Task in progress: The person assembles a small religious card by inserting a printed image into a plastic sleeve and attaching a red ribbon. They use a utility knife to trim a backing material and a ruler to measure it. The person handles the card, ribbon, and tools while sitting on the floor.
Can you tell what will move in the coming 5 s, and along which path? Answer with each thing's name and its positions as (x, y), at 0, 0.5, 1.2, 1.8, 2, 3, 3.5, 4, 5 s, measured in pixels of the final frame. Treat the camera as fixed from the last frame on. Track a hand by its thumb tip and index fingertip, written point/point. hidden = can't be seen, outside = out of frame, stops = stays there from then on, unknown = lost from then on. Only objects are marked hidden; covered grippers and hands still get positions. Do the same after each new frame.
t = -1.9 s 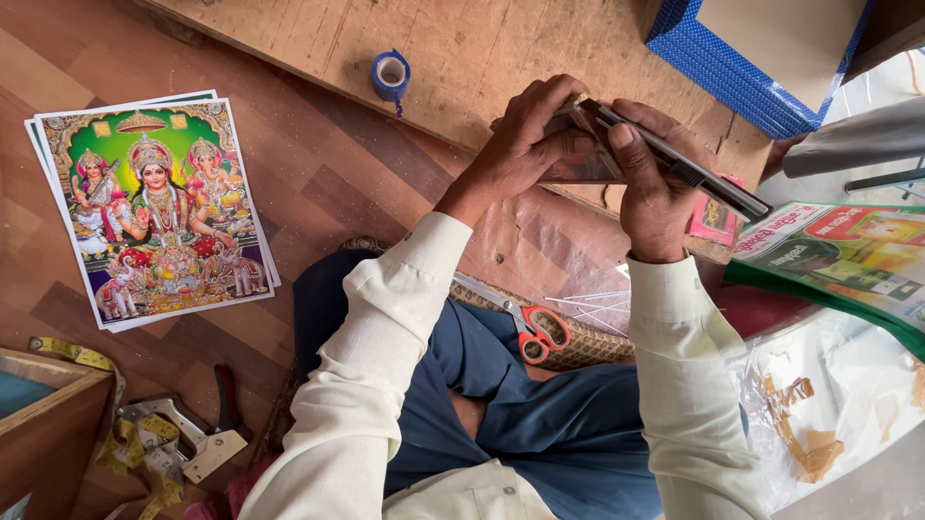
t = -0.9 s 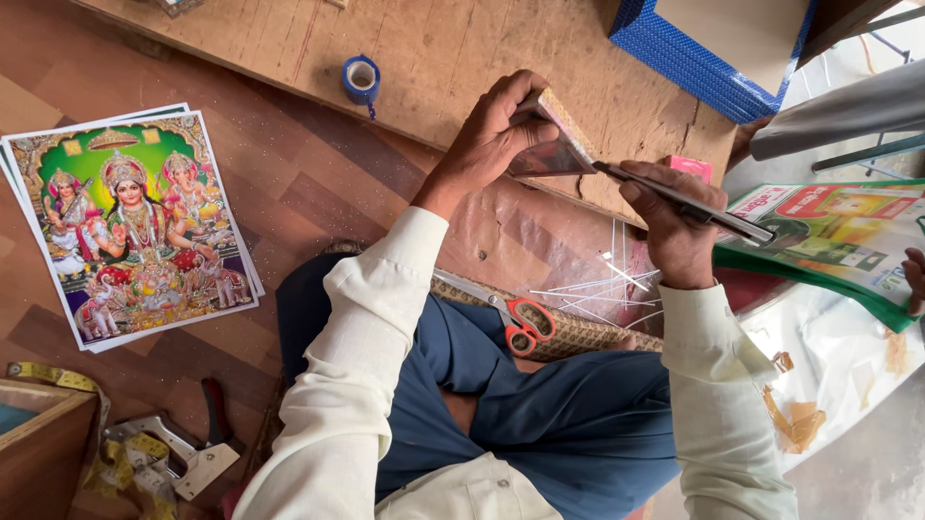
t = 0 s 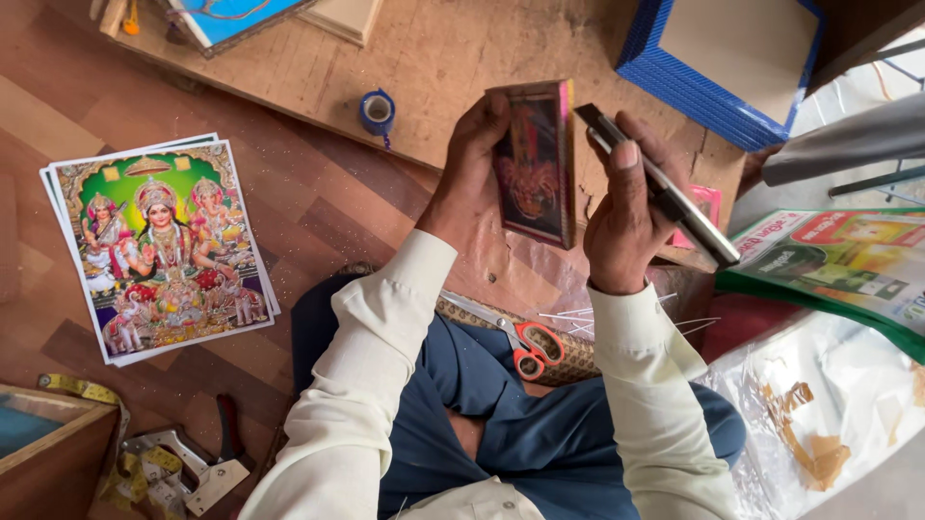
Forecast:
utility knife: (658, 185) (649, 169) (634, 176) (647, 161) (639, 163) (572, 293) (528, 286) stops
small deity picture card with red and gold edging: (532, 162) (536, 166) (524, 157) (532, 166) (532, 168) (520, 159) (542, 165) (552, 186) (674, 175)
small wooden frame with paper padding: (541, 160) (545, 165) (532, 156) (539, 166) (539, 167) (519, 159) (539, 168) (537, 194) (504, 127)
left hand: (500, 101)/(508, 106) (501, 102)/(526, 108) (490, 99)/(514, 105) (504, 104)/(523, 108) (502, 106)/(522, 113) (488, 115)/(489, 109) (513, 139)/(500, 118) (526, 155)/(512, 145) (455, 113)/(450, 120)
right hand: (629, 154)/(638, 126) (623, 135)/(629, 102) (591, 135)/(595, 115) (612, 122)/(619, 93) (605, 123)/(615, 100) (579, 300)/(568, 294) (536, 247)/(602, 193) (562, 225)/(588, 204) (647, 212)/(654, 217)

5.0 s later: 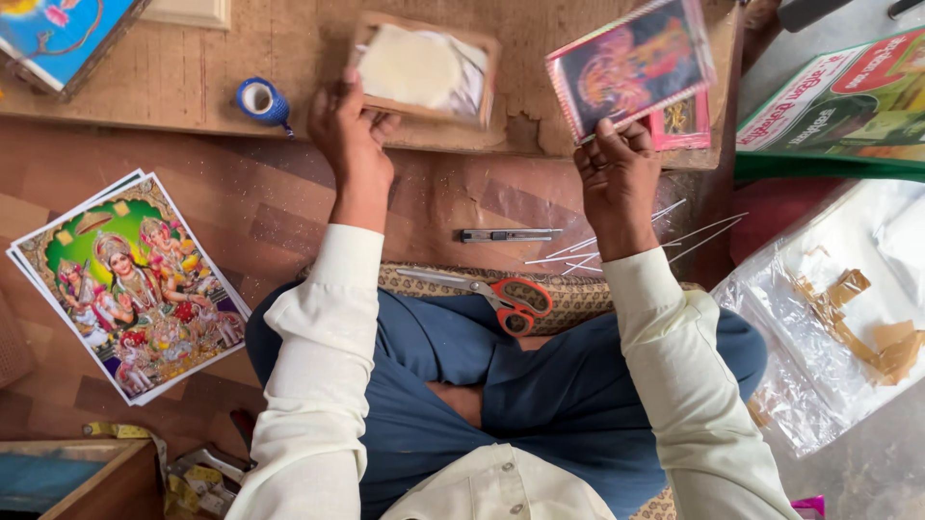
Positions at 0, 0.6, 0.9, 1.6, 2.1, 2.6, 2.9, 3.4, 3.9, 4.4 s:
small deity picture card with red and gold edging: (632, 66) (536, 82) (522, 110) (538, 143) (512, 128) (510, 96) (484, 109) (521, 163) (514, 174) (502, 184)
small wooden frame with paper padding: (423, 69) (381, 49) stops
left hand: (354, 73)/(356, 81) (487, 120)/(486, 94) (491, 139)/(491, 126) (508, 165)/(501, 153) (483, 132)/(489, 141) (454, 115)/(472, 91) (483, 128)/(482, 105) (519, 166)/(526, 141) (514, 176)/(518, 150) (507, 180)/(516, 159)
right hand: (608, 121)/(619, 125) (550, 147)/(554, 136) (557, 141)/(557, 133) (607, 129)/(623, 119) (617, 145)/(606, 109) (571, 145)/(580, 120) (567, 148)/(562, 146) (590, 130)/(587, 121) (599, 147)/(590, 138) (578, 152)/(569, 152)

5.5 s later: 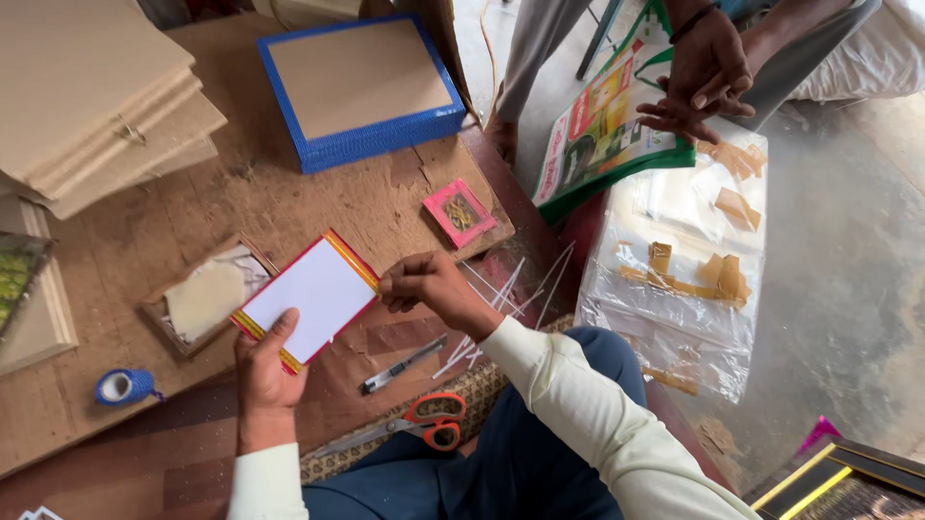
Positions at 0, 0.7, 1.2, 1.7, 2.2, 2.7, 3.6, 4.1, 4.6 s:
small deity picture card with red and gold edging: (308, 300) (308, 297) (310, 298) (323, 297) (347, 292) (371, 315) (372, 327) (364, 337) (372, 342)
thin red ribbon strip: hidden hidden hidden hidden hidden (361, 298) (351, 317) stops
left hand: (291, 313)/(283, 288) (287, 314)/(278, 294) (285, 315)/(286, 297) (297, 313)/(308, 294) (348, 306)/(345, 284) (372, 323)/(398, 323) (334, 312)/(357, 309) (318, 308)/(328, 314) (348, 308)/(350, 310)
right hand: (388, 282)/(384, 289) (396, 289)/(390, 293) (396, 292)/(391, 293) (386, 292)/(378, 296) (378, 291)/(369, 295) (368, 306)/(368, 308) (366, 321)/(363, 316) (368, 324)/(366, 322) (366, 328)/(362, 331)

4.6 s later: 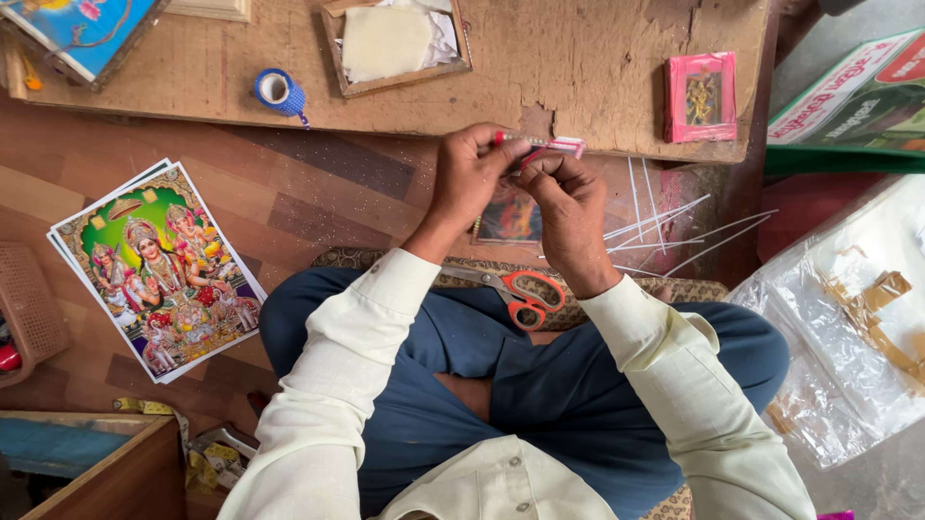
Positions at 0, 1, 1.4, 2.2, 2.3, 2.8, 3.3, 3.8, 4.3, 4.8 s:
small deity picture card with red and gold edging: (523, 191) (417, 101) (381, 95) (357, 87) (349, 84) (432, 90) (501, 119) (542, 127) (490, 92) (516, 113)
thin red ribbon strip: (529, 153) (470, 215) (497, 199) (451, 320) (471, 373) (614, 277) hidden hidden hidden (557, 224)
left hand: (522, 140)/(520, 142) (360, 49)/(366, 55) (318, 48)/(327, 51) (285, 52)/(291, 47) (283, 55)/(286, 49) (361, 53)/(371, 52) (480, 103)/(439, 78) (493, 124)/(529, 114) (445, 88)/(447, 71) (477, 113)/(470, 83)
right hand: (530, 174)/(526, 174) (489, 278)/(485, 268) (564, 273)/(551, 273) (515, 450)/(524, 450) (573, 493)/(575, 481) (539, 191)/(541, 161) (536, 173)/(538, 165) (510, 209)/(513, 191) (480, 298)/(472, 285) (557, 196)/(546, 181)

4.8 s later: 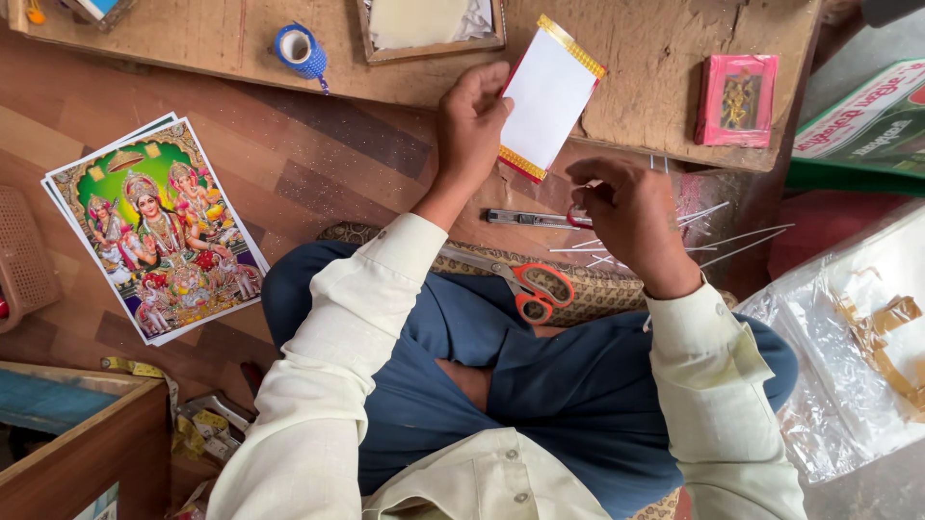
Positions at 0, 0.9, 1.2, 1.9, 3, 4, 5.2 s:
thin red ribbon strip: (578, 218) (596, 159) (579, 144) (595, 134) (616, 186) (591, 201) (570, 146)
left hand: (505, 94)/(501, 62) (578, 155)/(583, 161) (534, 106)/(543, 120) (528, 123)/(545, 126) (556, 138)/(555, 131) (548, 164)/(511, 74) (562, 148)/(566, 139)
right hand: (581, 190)/(572, 172) (596, 156)/(606, 134) (597, 157)/(597, 143) (557, 186)/(558, 178) (615, 149)/(616, 141) (590, 165)/(610, 176) (572, 161)/(573, 125)

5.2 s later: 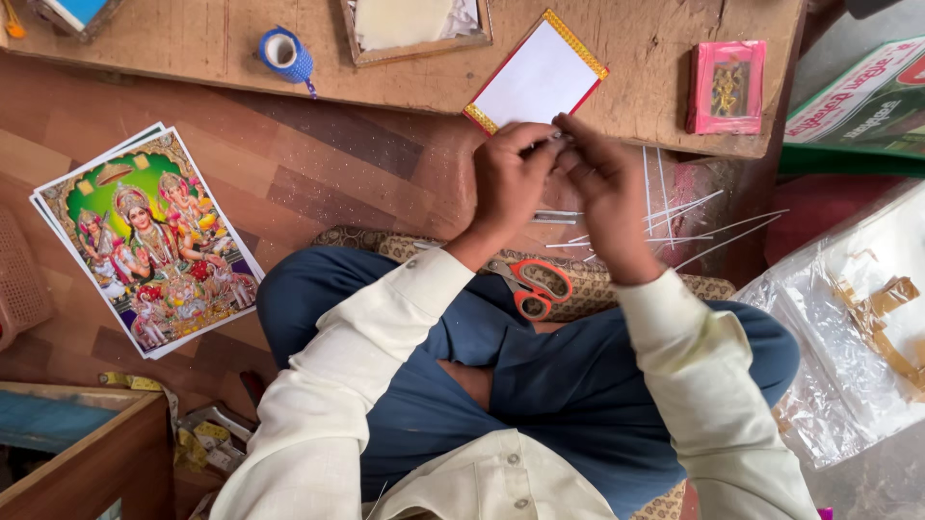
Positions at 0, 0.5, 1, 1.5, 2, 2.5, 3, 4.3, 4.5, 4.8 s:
small deity picture card with red and gold edging: (536, 82) (536, 82) (538, 86) (543, 83) (548, 147) (539, 162) (544, 156) (541, 146) stops
left hand: (553, 142)/(557, 134) (532, 131)/(513, 94) (532, 157)/(485, 72) (524, 156)/(506, 63) (552, 131)/(526, 72) (543, 111)/(548, 108) (542, 109)/(549, 106) (499, 83)/(495, 77) (500, 85)/(489, 84) (504, 101)/(495, 95)
right hand: (564, 155)/(563, 119) (599, 139)/(602, 152) (594, 164)/(592, 153) (626, 109)/(640, 89) (600, 130)/(593, 124) (609, 121)/(594, 119) (611, 120)/(605, 116) (588, 144)/(597, 140) (576, 151)/(587, 146) (588, 142)/(596, 140)

